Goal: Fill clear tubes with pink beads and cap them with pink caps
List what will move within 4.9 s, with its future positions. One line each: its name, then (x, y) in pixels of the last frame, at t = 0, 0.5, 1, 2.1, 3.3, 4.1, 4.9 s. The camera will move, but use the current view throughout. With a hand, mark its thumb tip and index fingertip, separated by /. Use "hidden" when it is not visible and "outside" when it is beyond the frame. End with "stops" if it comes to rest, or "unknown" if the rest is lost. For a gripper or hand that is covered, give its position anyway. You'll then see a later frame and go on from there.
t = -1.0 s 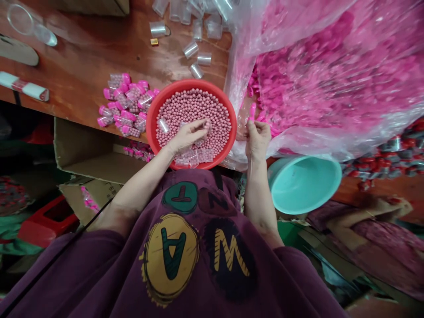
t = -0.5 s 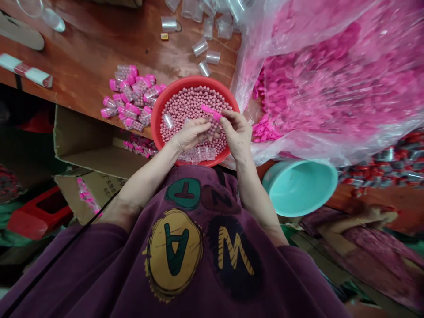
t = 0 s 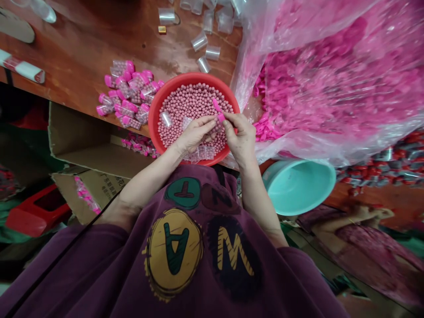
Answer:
clear plastic tube: (212, 125) (211, 126) (211, 131) (132, 96) hidden hidden hidden
pink cap: (220, 116) (217, 123) (219, 130) (140, 94) hidden hidden hidden
clear plastic tube: (187, 124) (187, 124) (187, 124) (187, 122) (212, 121) (203, 113) (211, 119)
pink cap: hidden hidden hidden hidden (258, 115) (226, 129) (221, 113)
left hand: (218, 119)/(221, 119) (220, 123)/(220, 127) (219, 126)/(218, 130) (142, 93)/(137, 89) (216, 130)/(218, 118) (204, 116)/(206, 118) (214, 122)/(208, 117)
right hand: (222, 120)/(217, 116) (220, 129)/(211, 122) (225, 109)/(216, 106) (184, 124)/(187, 116) (248, 113)/(250, 112) (232, 126)/(220, 130) (222, 118)/(219, 107)

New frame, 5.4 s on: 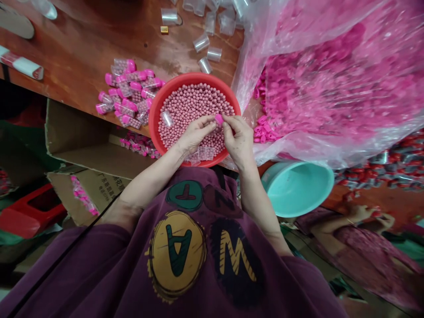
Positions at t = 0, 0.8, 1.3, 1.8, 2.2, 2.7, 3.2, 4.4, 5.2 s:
clear plastic tube: (213, 123) (207, 126) (206, 133) (136, 105) hidden hidden hidden hidden hidden
pink cap: (219, 119) (215, 121) (210, 126) (143, 99) hidden hidden hidden hidden hidden
clear plastic tube: (167, 119) (167, 119) (167, 119) (167, 119) (184, 116) (204, 124) (206, 115) (214, 118) (208, 121)
pink cap: hidden hidden hidden hidden hidden hidden hidden (230, 108) (214, 115)
left hand: (221, 121)/(221, 118) (213, 126)/(212, 123) (215, 125)/(212, 128) (176, 105)/(174, 99) (177, 117)/(179, 107) (200, 128)/(203, 128) (205, 122)/(208, 121) (216, 122)/(215, 116) (216, 120)/(213, 119)
right hand: (221, 119)/(215, 116) (209, 129)/(212, 116) (199, 137)/(206, 127) (162, 130)/(172, 112) (184, 122)/(185, 114) (204, 130)/(202, 113) (260, 122)/(261, 119) (235, 111)/(229, 103) (217, 116)/(212, 114)

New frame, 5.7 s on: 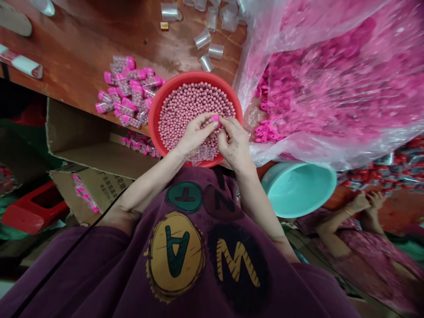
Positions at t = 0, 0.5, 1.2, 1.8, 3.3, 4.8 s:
clear plastic tube: (209, 123) (203, 128) (206, 132) (151, 103) hidden hidden
pink cap: (215, 118) (209, 124) (213, 128) (161, 102) hidden hidden
clear plastic tube: hidden hidden hidden (195, 131) (209, 124) (206, 121)
left hand: (218, 119)/(217, 116) (212, 126)/(211, 124) (214, 129)/(212, 124) (167, 103)/(158, 99) (208, 127)/(213, 126) (207, 125)/(210, 115)
right hand: (218, 128)/(210, 119) (225, 122)/(231, 111) (196, 143)/(211, 110) (204, 132)/(209, 114) (246, 104)/(248, 96) (226, 117)/(223, 112)

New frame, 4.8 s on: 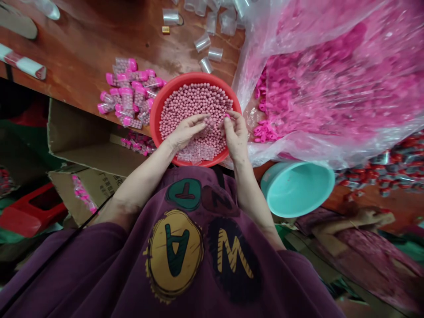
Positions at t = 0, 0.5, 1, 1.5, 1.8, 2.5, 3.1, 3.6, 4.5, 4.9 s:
clear plastic tube: (206, 121) (207, 123) (204, 123) (203, 126) (199, 127) (202, 131) (202, 134) (202, 133) hidden hidden
pink cap: (227, 116) (215, 119) (210, 119) (209, 125) (205, 123) (209, 126) (205, 128) (206, 128) hidden hidden
left hand: (208, 125)/(210, 115) (210, 125)/(210, 119) (207, 121)/(209, 119) (210, 125)/(210, 124) (209, 124)/(206, 123) (210, 129)/(207, 127) (211, 127)/(207, 132) (212, 130)/(207, 132) (191, 132)/(195, 128) (198, 137)/(208, 127)
right hand: (226, 116)/(223, 112) (216, 122)/(212, 117) (213, 120)/(209, 115) (210, 128)/(203, 123) (210, 125)/(209, 113) (201, 137)/(208, 117) (195, 143)/(203, 123) (194, 139)/(200, 126) (197, 134)/(198, 124) (200, 135)/(204, 123)

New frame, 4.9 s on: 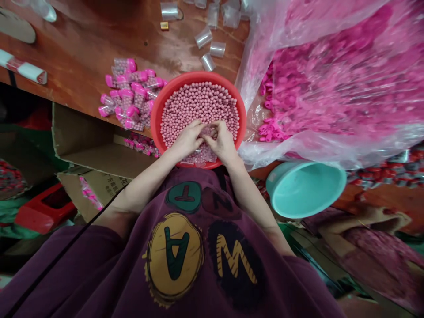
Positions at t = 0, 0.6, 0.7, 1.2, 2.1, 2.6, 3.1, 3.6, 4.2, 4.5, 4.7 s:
clear plastic tube: (209, 131) (191, 120) (195, 119) (209, 124) (204, 125) (206, 126) (206, 129) (206, 132) (202, 135) (133, 103) hidden
pink cap: hidden hidden hidden (261, 104) (211, 122) (211, 121) (210, 124) (211, 127) (204, 130) (136, 94) hidden
left hand: (200, 138)/(210, 127) (192, 126)/(195, 126) (192, 124)/(194, 126) (211, 131)/(215, 123) (204, 122)/(210, 119) (210, 124)/(212, 123) (212, 124)/(213, 124) (214, 128)/(212, 126) (211, 124)/(207, 132) (143, 90)/(142, 92) (148, 103)/(140, 95)
right hand: (202, 136)/(206, 124) (248, 119)/(242, 118) (260, 114)/(255, 113) (259, 102)/(258, 101) (217, 126)/(211, 125) (214, 123)/(209, 120) (216, 133)/(206, 126) (201, 139)/(207, 122) (193, 141)/(201, 125) (207, 136)/(206, 136) (192, 149)/(191, 147)

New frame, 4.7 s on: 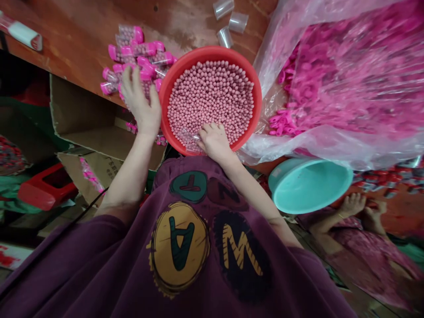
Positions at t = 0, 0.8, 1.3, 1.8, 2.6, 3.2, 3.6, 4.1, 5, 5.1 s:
clear plastic tube: (197, 138) (215, 121) (223, 113) (221, 111) (217, 110) (218, 115) (220, 116) (218, 120) (216, 125) (216, 126)
pink cap: hidden hidden hidden (287, 98) (225, 105) (224, 111) (228, 114) (224, 116) (220, 119) (219, 119)
left hand: (156, 82)/(148, 73) (207, 126)/(213, 119) (219, 117)/(228, 115) (225, 113)/(228, 108) (224, 108)/(224, 111) (226, 111)/(225, 113) (227, 111)/(227, 113) (228, 113)/(224, 119) (227, 117)/(222, 125) (226, 121)/(221, 126)
right hand: (199, 138)/(198, 136) (209, 122)/(216, 114) (276, 123)/(271, 119) (281, 99)/(278, 94) (228, 108)/(223, 103) (228, 115)/(221, 110) (231, 118)/(225, 111) (226, 121)/(219, 113) (208, 134)/(216, 118) (208, 134)/(215, 122)

